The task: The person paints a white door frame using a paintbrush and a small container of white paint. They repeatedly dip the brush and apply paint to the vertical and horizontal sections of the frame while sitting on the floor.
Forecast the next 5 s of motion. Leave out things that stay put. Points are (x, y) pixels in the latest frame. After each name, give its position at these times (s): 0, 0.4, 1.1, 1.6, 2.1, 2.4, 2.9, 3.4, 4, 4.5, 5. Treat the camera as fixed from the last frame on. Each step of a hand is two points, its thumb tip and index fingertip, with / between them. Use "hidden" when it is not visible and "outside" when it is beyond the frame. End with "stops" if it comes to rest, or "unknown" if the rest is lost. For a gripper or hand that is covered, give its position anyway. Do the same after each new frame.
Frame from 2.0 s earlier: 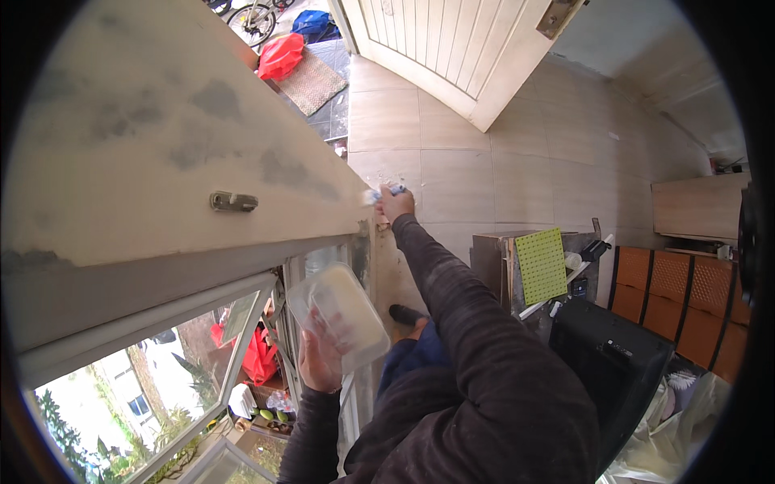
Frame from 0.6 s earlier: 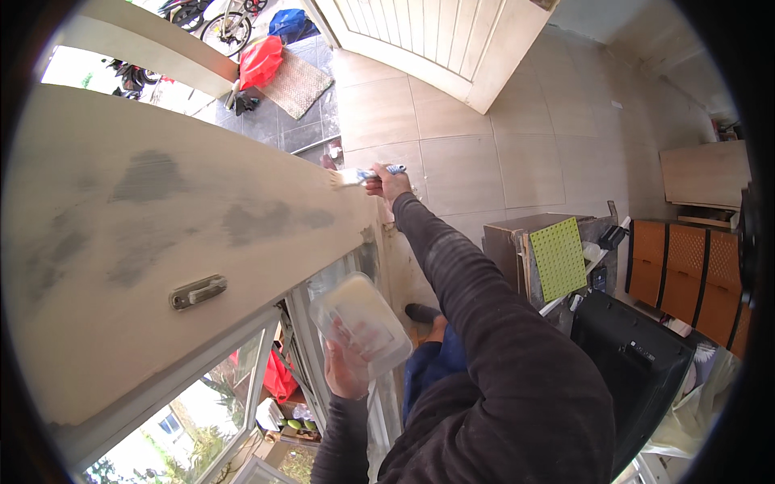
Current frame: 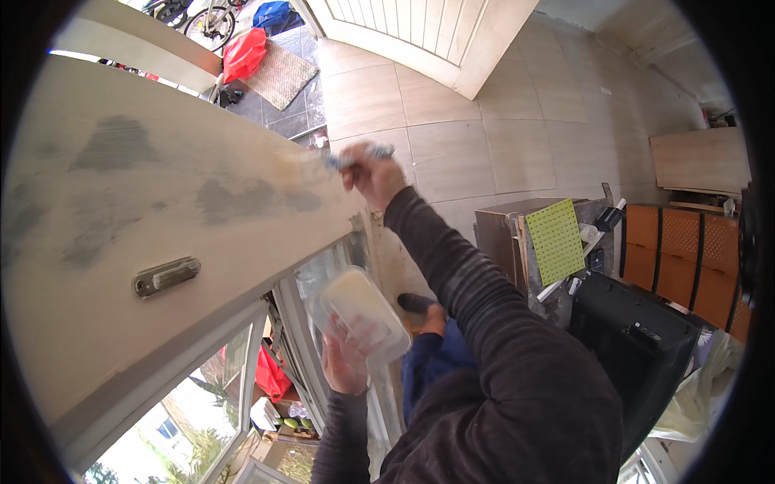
blue and white paintbrush: (332, 162) (337, 162) (370, 160) (335, 156) (337, 147) (408, 181) (392, 261) (401, 227) (439, 191) (449, 185) (347, 152)
clear plastic paint container: (358, 321) (359, 321) (370, 290) (375, 278) (379, 272) (386, 245) (392, 228) (390, 229) (387, 223) (388, 227) (374, 261)
left hand: (325, 338)/(336, 311) (327, 337)/(336, 313) (340, 304)/(347, 284) (348, 290)/(352, 270) (355, 280)/(358, 265) (360, 254)/(363, 237) (367, 243)/(375, 227) (363, 241)/(370, 224) (356, 237)/(364, 218) (356, 241)/(364, 223) (347, 273)/(354, 255)
right hand: (361, 143)/(348, 151) (336, 155)/(339, 160) (366, 155)/(369, 158) (355, 142)/(348, 148) (343, 139)/(341, 145) (417, 179)/(413, 174) (400, 286)/(394, 272) (411, 229)/(410, 225) (442, 185)/(444, 184) (453, 178)/(456, 178) (363, 139)/(355, 146)

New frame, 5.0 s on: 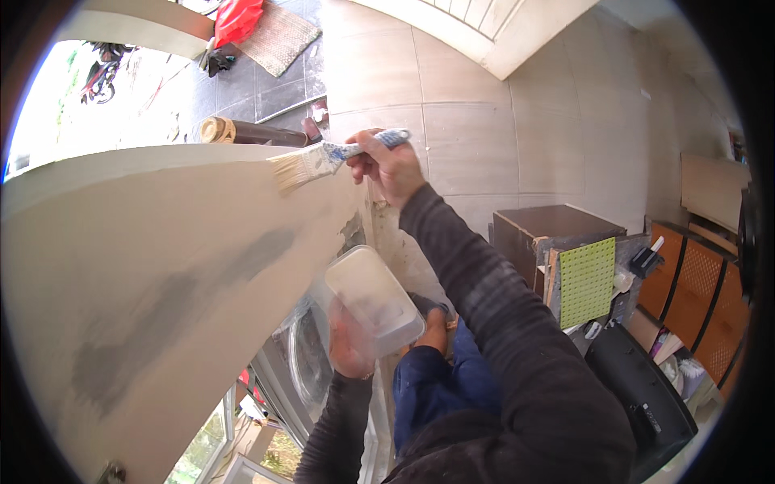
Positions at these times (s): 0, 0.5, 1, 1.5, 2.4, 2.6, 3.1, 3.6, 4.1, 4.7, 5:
blue and white paintbrush: (339, 152) (293, 157) (363, 163) (372, 153) (384, 161) (392, 180) (378, 177) (386, 205) (395, 198) (387, 208) (386, 207)
clear plastic paint container: (368, 302) (378, 311) (373, 308) (393, 279) (391, 270) (391, 269) (395, 278) stops
left hand: (331, 322)/(344, 288) (340, 330)/(354, 297) (339, 322)/(349, 295) (365, 292)/(371, 274) (367, 278)/(372, 266) (368, 276)/(373, 264) (373, 283)/(376, 272) stops
right hand: (362, 135)/(352, 143) (289, 142)/(284, 155) (375, 153)/(369, 159) (386, 144)/(378, 150) (404, 154)/(393, 159) (397, 176)/(393, 180) (396, 169)/(387, 174) (395, 200)/(388, 203) (397, 195)/(396, 198) (396, 202)/(392, 206) (393, 201)/(389, 206)

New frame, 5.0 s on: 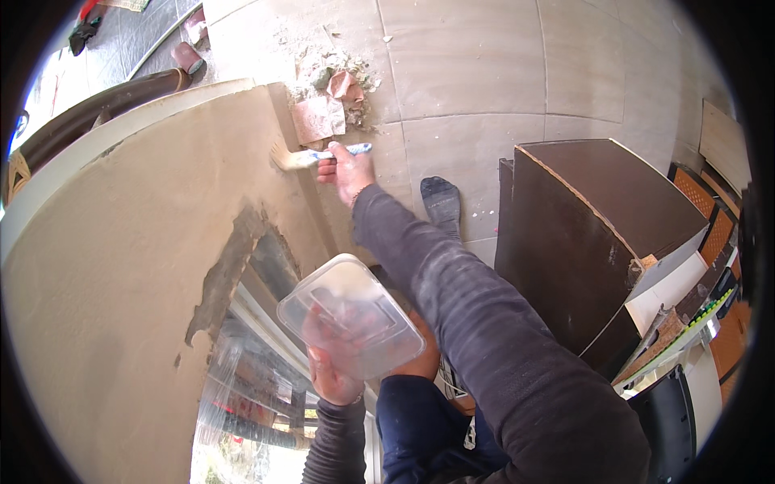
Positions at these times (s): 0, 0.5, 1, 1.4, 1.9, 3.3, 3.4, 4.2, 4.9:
blue and white paintbrush: (320, 155) (332, 148) (332, 133) (306, 154) (334, 136) (339, 179) (349, 176) (366, 346) (403, 325)
clear plastic paint container: (351, 317) (351, 318) (348, 319) (348, 319) (349, 317) (346, 323) (345, 321) (363, 255) (357, 258)
left hand: (310, 349)/(316, 302) (311, 350)/(314, 302) (308, 350)/(313, 303) (309, 349)/(314, 303) (311, 349)/(312, 304) (312, 360)/(309, 310) (312, 355)/(309, 306) (324, 292)/(331, 240) (317, 297)/(323, 244)
right hand: (331, 142)/(326, 150) (334, 149)/(329, 148) (357, 125)/(348, 132) (318, 139)/(314, 143) (334, 133)/(332, 138) (347, 171)/(342, 171) (355, 170)/(351, 170) (370, 374)/(367, 352) (420, 342)/(419, 321)

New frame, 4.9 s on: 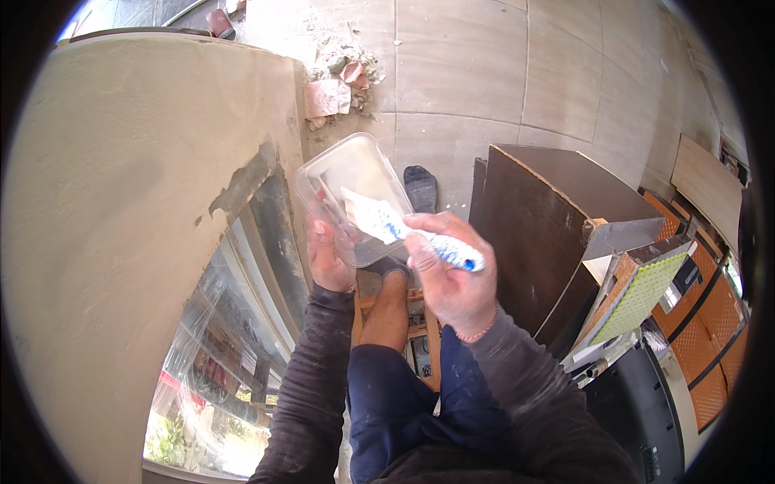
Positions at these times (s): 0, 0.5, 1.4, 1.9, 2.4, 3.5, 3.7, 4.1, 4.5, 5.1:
blue and white paintbrush: (400, 231) (438, 216) (341, 134) (332, 139) (327, 111) (306, 144) (337, 134) (284, 170) (323, 146) (329, 158)
clear plastic paint container: (355, 200) (345, 203) (318, 278) (331, 272) (330, 265) (329, 299) (324, 303) (317, 338) (325, 337) (320, 344)
left hand: (318, 224)/(325, 188) (305, 226)/(310, 189) (279, 302)/(288, 263) (292, 297)/(300, 258) (296, 289)/(301, 253) (294, 322)/(298, 282) (288, 328)/(291, 287) (283, 361)/(286, 316) (292, 363)/(293, 315) (285, 375)/(288, 323)
right hand: (413, 246)/(413, 229) (455, 225)/(455, 210) (362, 127)/(348, 130) (336, 135)/(331, 138) (341, 99)/(331, 104) (340, 127)/(324, 132) (337, 132)/(330, 132) (345, 152)/(308, 159) (329, 141)/(321, 144) (350, 151)/(334, 158)

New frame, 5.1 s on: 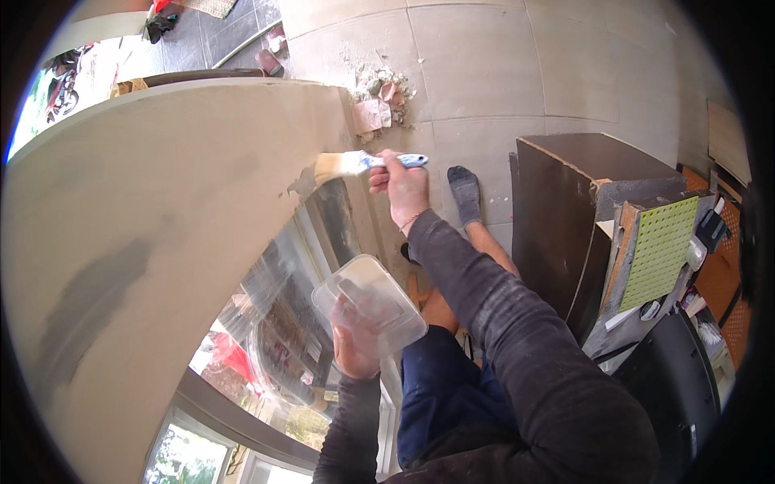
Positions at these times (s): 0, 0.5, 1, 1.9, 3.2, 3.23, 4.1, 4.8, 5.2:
blue and white paintbrush: (368, 162) (343, 205) (363, 158) (365, 191) (369, 150) (367, 155) (285, 185) (192, 228) (257, 235)
clear plastic paint container: (369, 307) (373, 305) (371, 303) (372, 305) (372, 307) (372, 307) (380, 336) (374, 383) (365, 398)
left hand: (338, 330)/(344, 294) (340, 327)/(346, 291) (339, 326)/(346, 290) (341, 325)/(348, 290) (341, 330)/(347, 293) (341, 330)/(346, 292) (343, 362)/(351, 315) (336, 409)/(343, 359) (331, 426)/(335, 373)
right hand: (383, 155)/(372, 162) (370, 182)/(360, 190) (365, 160)/(360, 164) (386, 176)/(374, 183) (375, 147)/(370, 146) (371, 149)/(368, 149) (289, 173)/(284, 176) (194, 210)/(198, 208) (289, 202)/(278, 208)

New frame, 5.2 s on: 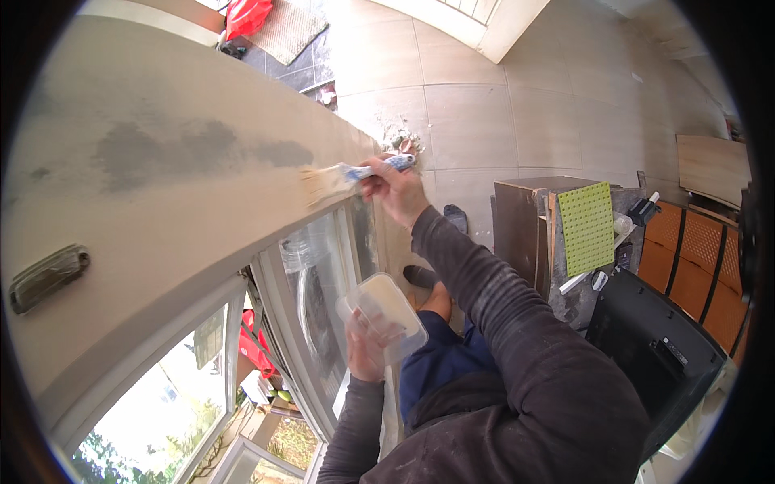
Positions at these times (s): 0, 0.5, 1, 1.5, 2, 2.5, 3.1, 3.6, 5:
blue and white paintbrush: (356, 174) (296, 177) (399, 178) (380, 157) (391, 189) (387, 194) (397, 241) (391, 218) (391, 223)
clear plastic paint container: (381, 321) (377, 328) (380, 315) (375, 309) (384, 289) (382, 283) (388, 279) (386, 282) (378, 272)
left hand: (354, 334)/(359, 307) (345, 345)/(353, 313) (353, 324)/(360, 302) (346, 320)/(356, 295) (357, 298)/(366, 282) (357, 287)/(364, 276) (364, 282)/(371, 272) (363, 286)/(370, 275) (357, 276)/(362, 266)
right hand: (377, 160)/(369, 164) (349, 150)/(318, 156) (396, 176)/(394, 178) (410, 147)/(395, 153) (393, 190)/(391, 188) (391, 197)/(389, 197) (395, 234)/(395, 238) (397, 216)/(394, 217) (404, 218)/(399, 223)

